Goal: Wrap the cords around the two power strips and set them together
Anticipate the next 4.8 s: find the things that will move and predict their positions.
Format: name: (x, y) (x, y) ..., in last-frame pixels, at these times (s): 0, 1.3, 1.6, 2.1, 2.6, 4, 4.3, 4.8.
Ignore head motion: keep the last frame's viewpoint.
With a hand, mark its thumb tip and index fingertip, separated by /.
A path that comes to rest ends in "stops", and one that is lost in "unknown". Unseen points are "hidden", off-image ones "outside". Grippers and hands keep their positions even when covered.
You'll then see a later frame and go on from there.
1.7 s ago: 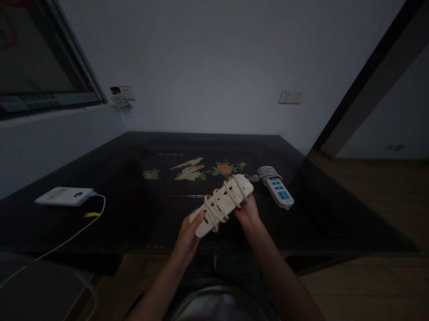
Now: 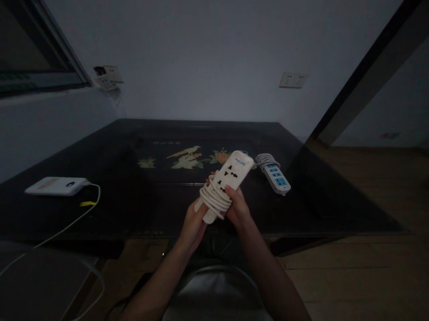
white Philips power strip: (226, 185) (236, 186) (235, 187) (234, 187) (233, 188) (240, 189) (245, 182) (258, 185)
left hand: (212, 199)/(214, 192) (231, 218)/(218, 190) (231, 216)/(217, 188) (229, 212)/(214, 184) (228, 211)/(216, 186) (238, 198)/(230, 198) (244, 193)/(241, 193) (269, 204)/(262, 201)
right hand: (222, 187)/(221, 177) (236, 179)/(237, 168) (247, 179)/(240, 172) (224, 197)/(249, 173) (237, 187)/(247, 170) (256, 182)/(264, 167) (244, 184)/(253, 168) (253, 187)/(257, 172)

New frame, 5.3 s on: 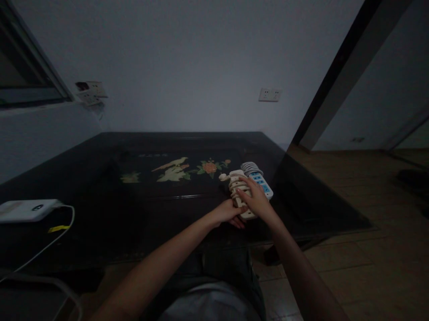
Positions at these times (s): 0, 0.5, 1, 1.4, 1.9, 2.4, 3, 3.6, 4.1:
white Philips power strip: (241, 193) (239, 193) (237, 190) (236, 188) (235, 187) (234, 185) (230, 182) (226, 180) (221, 175)
left hand: (250, 208)/(248, 211) (246, 207)/(244, 212) (245, 203)/(243, 207) (243, 200)/(242, 205) (241, 198)/(240, 202) (241, 198)/(238, 198) (236, 194)/(235, 195) (230, 198)/(224, 191) (223, 195)/(218, 184)
right hand: (238, 189)/(238, 178) (242, 173)/(239, 171) (243, 171)/(243, 170) (240, 162)/(238, 164) (231, 166)/(224, 165) (234, 180)/(233, 163) (228, 156)/(227, 163) (228, 173)/(224, 163) (224, 179)/(219, 170)

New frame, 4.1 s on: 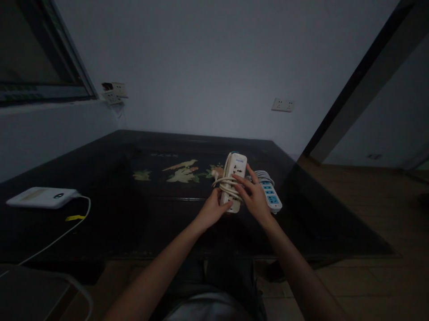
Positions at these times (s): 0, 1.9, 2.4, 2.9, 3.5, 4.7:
white Philips power strip: (233, 182) (242, 216) (242, 224) (218, 205) (202, 195) (240, 232)
left hand: (234, 202)/(228, 191) (226, 270)/(217, 184) (227, 288)/(223, 202) (215, 242)/(204, 182) (201, 213)/(202, 181) (221, 262)/(231, 210)

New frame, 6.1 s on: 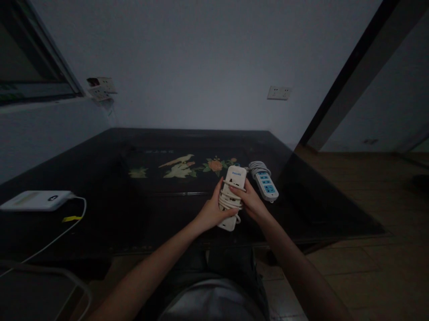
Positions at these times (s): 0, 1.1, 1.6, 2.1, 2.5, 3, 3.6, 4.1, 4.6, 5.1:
white Philips power strip: (232, 196) (239, 184) (240, 184) (241, 183) stops
left hand: (237, 210)/(221, 179) (246, 188)/(237, 172) (246, 196)/(238, 170) (235, 172)/(233, 167) (231, 172)/(233, 171) (230, 173)/(232, 170) (231, 174)/(232, 176) (232, 175)/(230, 164) (231, 170)/(232, 162) (239, 169)/(242, 166)
right hand: (230, 188)/(233, 175) (239, 176)/(240, 168) (238, 174)/(241, 167) (237, 177)/(243, 165) (240, 176)/(244, 165) (239, 174)/(247, 164) (240, 171)/(242, 164) (259, 161)/(255, 164) (237, 194)/(238, 177) (239, 199)/(237, 179)

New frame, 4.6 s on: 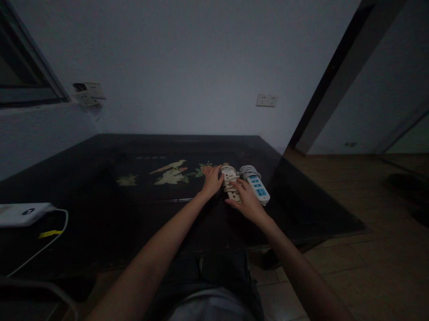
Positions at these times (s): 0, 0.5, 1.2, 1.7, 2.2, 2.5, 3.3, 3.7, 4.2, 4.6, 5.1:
left hand: (223, 175)/(223, 167) (230, 174)/(233, 170) (230, 181)/(235, 175) (231, 189)/(232, 176) (232, 189)/(230, 173) (233, 190)/(231, 174) (231, 189)/(232, 176) (228, 183)/(229, 173) (228, 176)/(227, 171) (223, 171)/(224, 168) (219, 169)/(220, 167)
right hand: (228, 199)/(229, 182) (231, 203)/(228, 184) (232, 197)/(238, 179) (231, 196)/(236, 177) (249, 207)/(248, 194) (247, 199)/(240, 191) (248, 190)/(242, 189) (246, 195)/(241, 186) (246, 197)/(240, 191) stops

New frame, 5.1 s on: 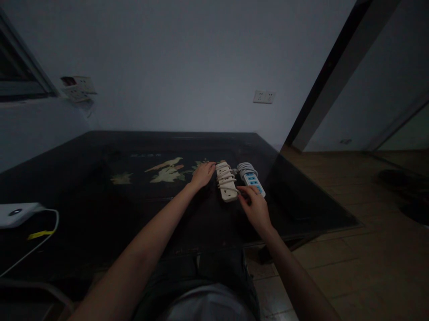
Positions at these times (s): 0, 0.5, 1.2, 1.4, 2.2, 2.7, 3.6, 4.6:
left hand: (215, 166)/(216, 164) (214, 172)/(218, 167) (220, 174)/(222, 167) (220, 173)/(221, 165) (217, 168)/(218, 161) (228, 161)/(230, 163) (235, 171)/(236, 167) (248, 167)/(246, 163)
right hand: (241, 195)/(237, 188) (227, 196)/(231, 177) (232, 195)/(236, 177) (232, 195)/(236, 179) (248, 183)/(248, 174) (228, 199)/(232, 178) (229, 197)/(233, 179) (251, 193)/(254, 178)

